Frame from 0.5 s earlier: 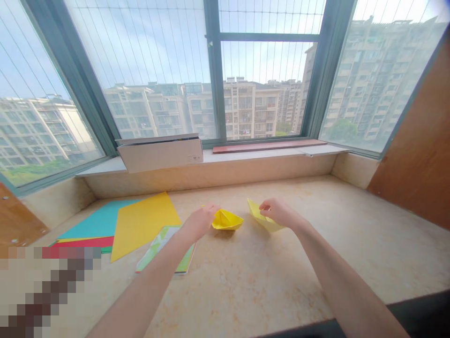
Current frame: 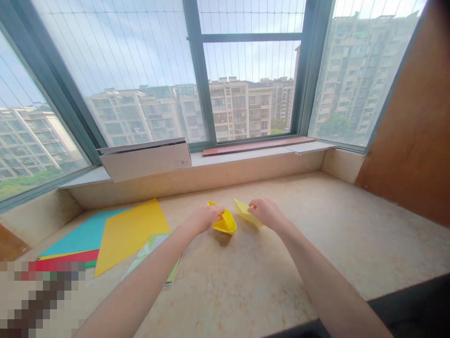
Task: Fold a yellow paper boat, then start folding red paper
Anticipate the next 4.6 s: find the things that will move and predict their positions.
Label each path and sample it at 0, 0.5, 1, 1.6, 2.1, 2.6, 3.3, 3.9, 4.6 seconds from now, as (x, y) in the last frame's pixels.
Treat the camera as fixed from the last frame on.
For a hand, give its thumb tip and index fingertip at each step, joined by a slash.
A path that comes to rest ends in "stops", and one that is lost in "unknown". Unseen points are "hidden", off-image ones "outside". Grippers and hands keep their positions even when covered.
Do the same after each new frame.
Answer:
bright yellow paper boat: (224, 222) (238, 213) (238, 206) (238, 199) stops
pale yellow paper boat: (246, 213) (248, 202) (263, 203) (267, 207) (257, 202) stops
green origami paper pack: (153, 253) (153, 253) (153, 253) (153, 253) (152, 266) (143, 279) (157, 282) (151, 268) (164, 260)
left hand: (218, 219)/(222, 218) (234, 210)/(233, 204) unknown
right hand: (248, 212)/(249, 206) (252, 215)/(253, 209) (260, 198)/(265, 200) (265, 213)/(268, 210) (259, 204)/(259, 198) (212, 244)/(208, 245) (195, 274)/(189, 279) (194, 262)/(192, 259) (216, 225)/(218, 226)

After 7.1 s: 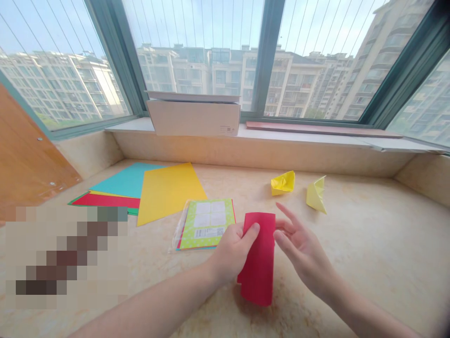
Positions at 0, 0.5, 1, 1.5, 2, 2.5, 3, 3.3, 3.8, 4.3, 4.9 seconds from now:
red paper sheet: (259, 256) (266, 267) (273, 272) (292, 279) (278, 260) (280, 262) (295, 301) (283, 277) (262, 247) (292, 216) (267, 237)
left hand: (263, 223)/(268, 240) (265, 227)/(277, 249) (269, 230)/(266, 261) (272, 232)/(267, 246) (267, 223)/(264, 234) (268, 225)/(265, 232) (273, 249)/(261, 262) (260, 227)/(248, 246) (246, 211)/(236, 227) (249, 215)/(259, 230) (262, 240)/(277, 241)
right hand: (273, 233)/(270, 208) (275, 228)/(268, 233) (280, 223)/(275, 236) (280, 221)/(274, 232) (278, 224)/(265, 232) (276, 223)/(265, 230) (269, 258)/(283, 279) (279, 254)/(286, 270) (297, 226)/(288, 225) (299, 219)/(293, 226) (277, 237)/(270, 254)

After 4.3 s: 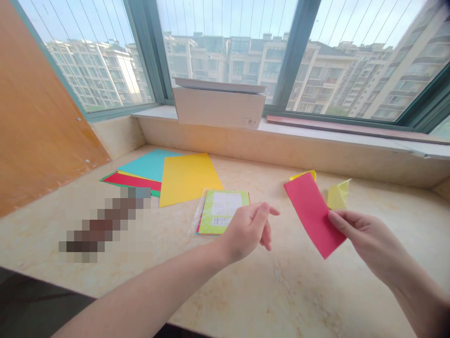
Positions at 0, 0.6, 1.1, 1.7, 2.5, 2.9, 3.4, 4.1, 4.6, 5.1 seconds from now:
red paper sheet: (314, 214) (289, 231) (292, 238) (289, 240) (289, 242) (289, 247) (289, 251) (278, 250) stops
left hand: (272, 207)/(280, 223) (289, 233)/(298, 237) (311, 271)/(303, 230) (306, 260)/(293, 235) (275, 228)/(279, 205) (291, 265)/(286, 257) (281, 257)/(283, 245) (280, 257)/(274, 237) (278, 252)/(276, 235) (278, 252)/(277, 232)
right hand: (322, 218)/(314, 225) (298, 233)/(288, 249) (292, 242)/(279, 232) (297, 256)/(277, 240) (297, 233)/(293, 253) (301, 240)/(316, 256) (296, 233)/(287, 228) (297, 252)/(283, 249) (292, 256)/(284, 253) (287, 255)/(275, 239)

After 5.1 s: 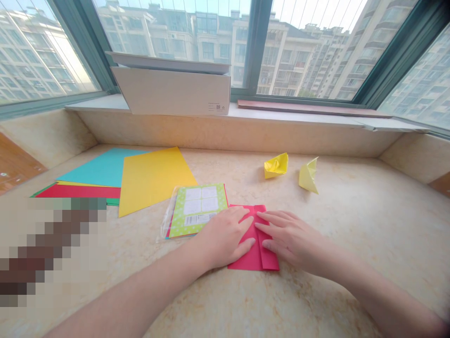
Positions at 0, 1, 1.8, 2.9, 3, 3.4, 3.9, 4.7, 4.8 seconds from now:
red paper sheet: (256, 238) (256, 239) (254, 243) (253, 246) (256, 249) (271, 213) (264, 215) (250, 211) (253, 212)
left hand: (254, 241)/(253, 221) (253, 237)/(256, 221) (259, 233)/(265, 214) (266, 242)/(278, 230) (266, 241)/(272, 237) (261, 197)/(264, 199) (261, 202)/(261, 198) (250, 195)/(255, 195) (248, 193)/(253, 194)
right hand: (263, 242)/(252, 228) (261, 244)/(251, 226) (276, 295)/(259, 268) (272, 254)/(266, 244) (278, 250)/(268, 243) (281, 189)/(276, 176) (268, 198)/(266, 185) (257, 219)/(244, 203) (261, 213)/(252, 195)

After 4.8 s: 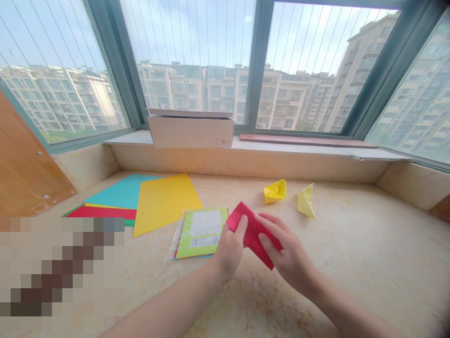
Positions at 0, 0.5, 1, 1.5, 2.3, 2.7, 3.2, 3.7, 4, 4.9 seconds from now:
red paper sheet: (254, 234) (259, 233) (266, 234) (273, 251) (272, 243) (261, 222) (256, 212) (212, 200) stops
left hand: (250, 215)/(254, 217) (254, 214)/(255, 219) (258, 220)/(259, 222) (264, 234)/(266, 245) (256, 221)/(256, 230) (245, 211)/(248, 215) (236, 199)/(238, 204) (200, 196)/(200, 205) (198, 196)/(199, 202) (198, 196)/(200, 197)
right hand: (261, 235)/(253, 218) (265, 230)/(262, 237) (273, 236)/(275, 242) (275, 252)/(278, 258) (280, 233)/(282, 241) (280, 218)/(271, 221) (282, 212)/(272, 220) (227, 235)/(229, 232) (222, 236)/(224, 231) (224, 217)/(225, 221)

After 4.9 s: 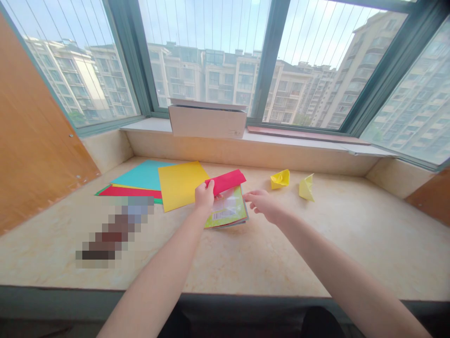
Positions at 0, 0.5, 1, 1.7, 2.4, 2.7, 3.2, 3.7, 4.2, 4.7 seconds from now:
red paper sheet: (226, 182) (225, 180) (224, 180) (226, 181) (221, 174) (225, 179) (224, 181) (224, 182) (224, 182) (222, 179)
bunch of red paper sheets: hidden hidden hidden (242, 209) (249, 189) (247, 194) (246, 206) (247, 208) (247, 207) (247, 203)
left hand: (215, 180)/(215, 181) (213, 179)/(215, 184) (213, 178)/(215, 183) (215, 178)/(216, 183) (209, 172)/(211, 177) (212, 174)/(214, 180) stops

